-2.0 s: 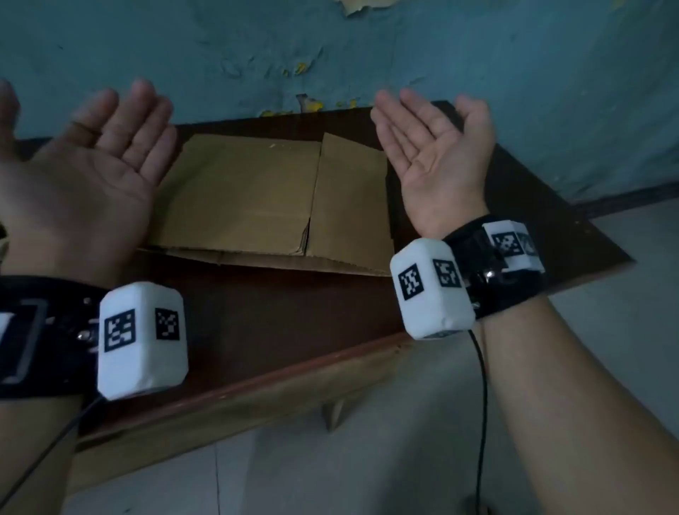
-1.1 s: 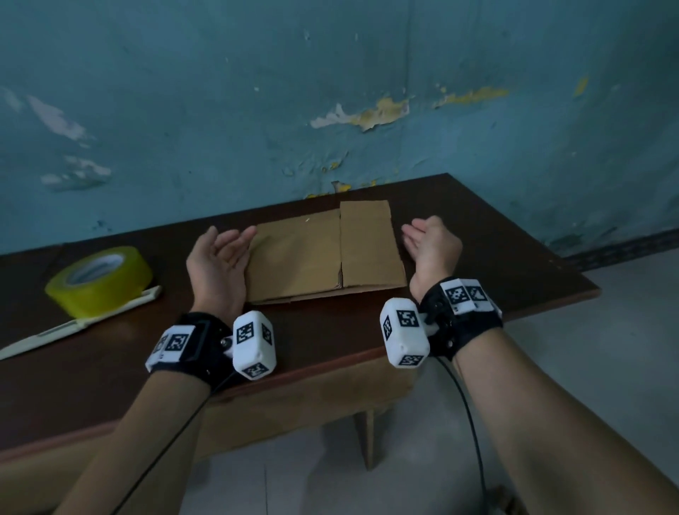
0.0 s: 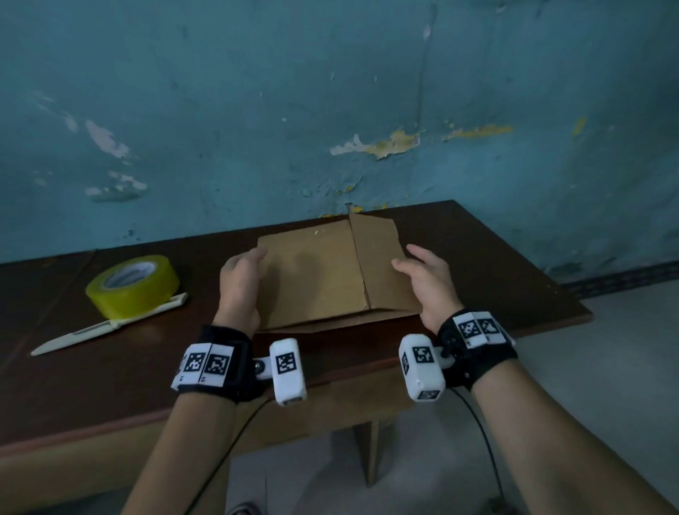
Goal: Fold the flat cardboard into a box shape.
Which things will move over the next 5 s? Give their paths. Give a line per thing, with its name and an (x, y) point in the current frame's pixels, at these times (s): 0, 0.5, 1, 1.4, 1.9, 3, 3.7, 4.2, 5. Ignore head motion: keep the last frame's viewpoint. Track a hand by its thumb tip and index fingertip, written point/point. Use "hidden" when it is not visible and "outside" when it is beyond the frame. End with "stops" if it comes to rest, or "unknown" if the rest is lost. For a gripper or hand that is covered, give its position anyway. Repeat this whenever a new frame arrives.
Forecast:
brown cardboard box: (334, 272) (339, 250) (328, 252) (332, 253) (333, 258) (351, 260) (352, 264) (353, 262) (357, 264)
left hand: (262, 246)/(255, 251) (273, 234)/(270, 225) (252, 235)/(263, 242) (256, 228)/(281, 233) (270, 226)/(265, 210) (262, 204)/(276, 198) (275, 204)/(289, 207) (288, 201)/(306, 192) (303, 213)/(320, 184)
right hand: (394, 261)/(406, 246) (416, 238)/(411, 222) (414, 222)/(401, 204) (415, 229)/(403, 207) (410, 224)/(392, 214) (426, 218)/(419, 191) (429, 208)/(428, 185) (428, 203)/(417, 183) (432, 212)/(395, 197)

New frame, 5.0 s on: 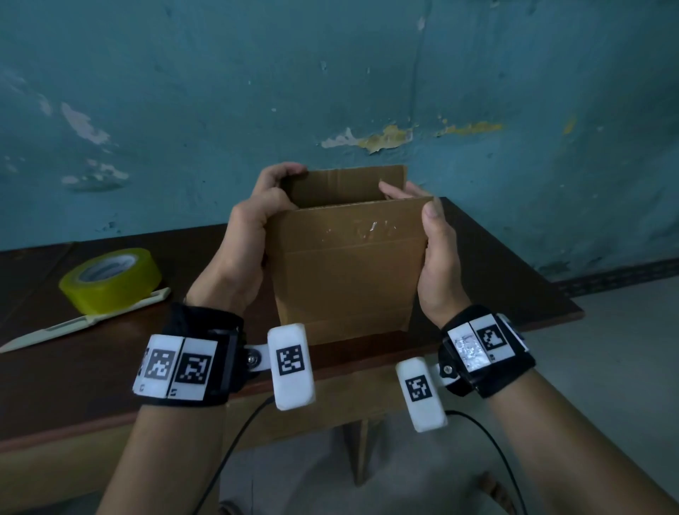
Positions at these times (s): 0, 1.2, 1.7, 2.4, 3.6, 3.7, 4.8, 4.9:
brown cardboard box: (348, 256) (345, 257) (346, 256) (342, 260) (342, 269) stops
left hand: (291, 202)/(310, 173) (289, 216)/(284, 186) (289, 200)/(282, 173) (299, 219)/(286, 184) (290, 210)/(293, 211) (292, 213)/(293, 209) (291, 218)/(300, 208) (291, 217)/(298, 208)
right hand: (426, 204)/(388, 188) (427, 197)/(403, 187) (419, 197)/(396, 189) (408, 215)/(412, 183) (405, 222)/(391, 193) (403, 221)/(388, 198) (404, 220)/(382, 207) (401, 217)/(376, 213)

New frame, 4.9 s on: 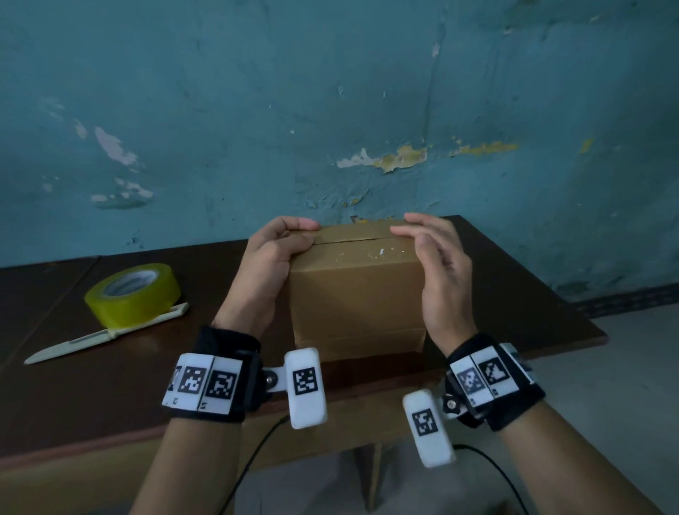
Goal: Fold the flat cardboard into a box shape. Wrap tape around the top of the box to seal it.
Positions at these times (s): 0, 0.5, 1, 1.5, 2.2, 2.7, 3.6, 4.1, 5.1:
brown cardboard box: (358, 289) (358, 290) (357, 289) (358, 288) (361, 291) (355, 298) (367, 302) (359, 305) (362, 308)
yellow tape roll: (133, 294) (133, 294) (161, 279) (221, 198) (343, 215) (333, 212) (362, 228) (355, 223) (365, 228)
left hand: (310, 237)/(318, 228) (237, 234)/(224, 235) (162, 283)/(145, 289) (205, 197)/(216, 198) (322, 247)/(342, 221) (357, 249)/(298, 189) (352, 209)/(345, 190) (320, 256)/(309, 204) (313, 238)/(313, 223)
right hand: (420, 238)/(395, 233) (420, 238)/(397, 234) (419, 238)/(396, 232) (415, 235)/(395, 230) (384, 241)/(397, 184) (357, 266)/(358, 194) (372, 272)/(386, 203) (363, 265)/(376, 218) (395, 256)/(398, 218)

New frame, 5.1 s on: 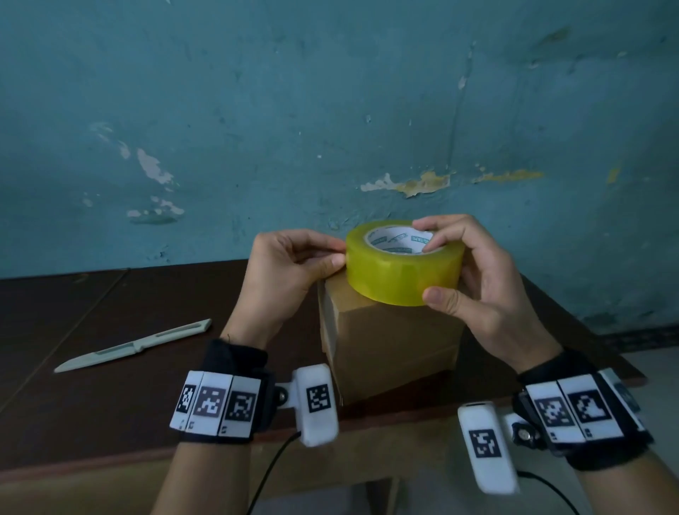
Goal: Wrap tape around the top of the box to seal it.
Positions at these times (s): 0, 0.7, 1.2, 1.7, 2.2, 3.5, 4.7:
right hand: (425, 286)/(428, 247) (415, 290)/(423, 251) (412, 292)/(421, 255) (416, 292)/(412, 264) stops

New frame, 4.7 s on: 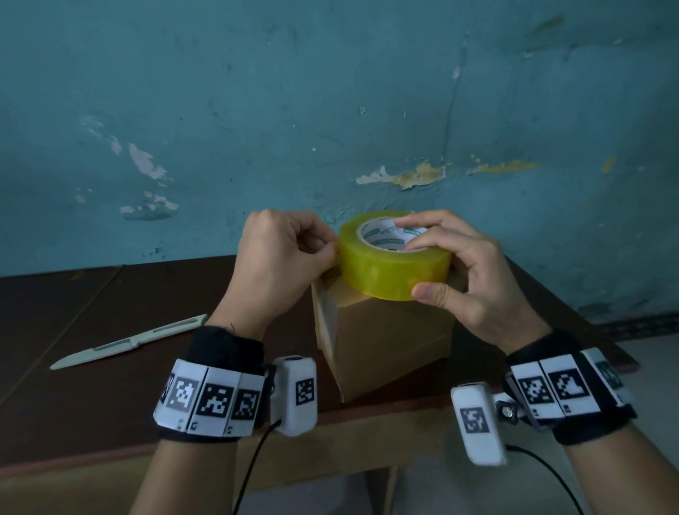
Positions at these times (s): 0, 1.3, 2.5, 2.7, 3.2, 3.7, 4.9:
left hand: (331, 247)/(334, 248) (334, 240)/(338, 231) (301, 218)/(312, 222) (300, 212)/(308, 215) (310, 211)/(326, 229) (310, 212)/(325, 227) (298, 215)/(315, 230)
right hand: (412, 281)/(405, 254) (418, 283)/(413, 261) (386, 280)/(414, 213) (388, 284)/(418, 194) (399, 282)/(412, 190) (386, 298)/(416, 191) (410, 309)/(418, 208)

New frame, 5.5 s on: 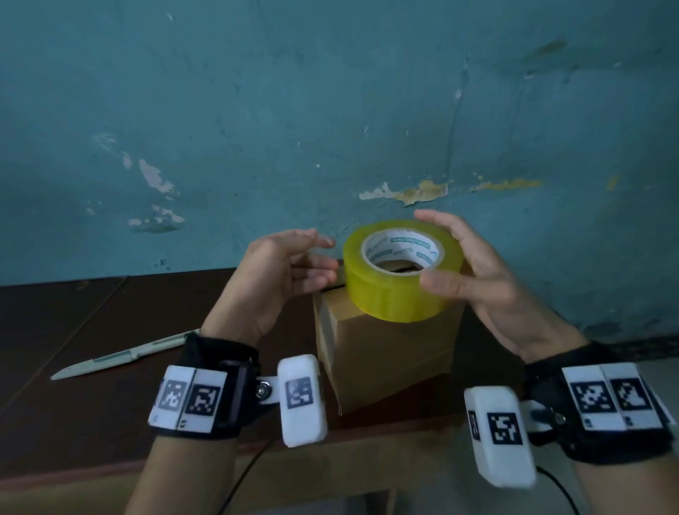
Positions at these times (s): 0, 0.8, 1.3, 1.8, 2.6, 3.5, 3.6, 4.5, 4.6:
yellow tape roll: (403, 268) (407, 263) (411, 238) (402, 219) (367, 223) (365, 229) (364, 229) (378, 228) (380, 227)
left hand: (312, 233)/(330, 242) (325, 249)/(311, 244) (318, 245)/(306, 236) (314, 240)/(304, 243) (312, 265)/(308, 269) (278, 313)/(275, 308) (290, 318)/(285, 318) (327, 316)/(324, 324) (328, 318)/(327, 324)
right hand: (411, 283)/(415, 214) (422, 248)/(416, 239) (416, 214)/(428, 201) (408, 210)/(409, 160) (370, 218)/(376, 210) (365, 227)/(368, 209) (363, 230)/(369, 210) (375, 220)/(383, 201) (378, 218)/(392, 195)

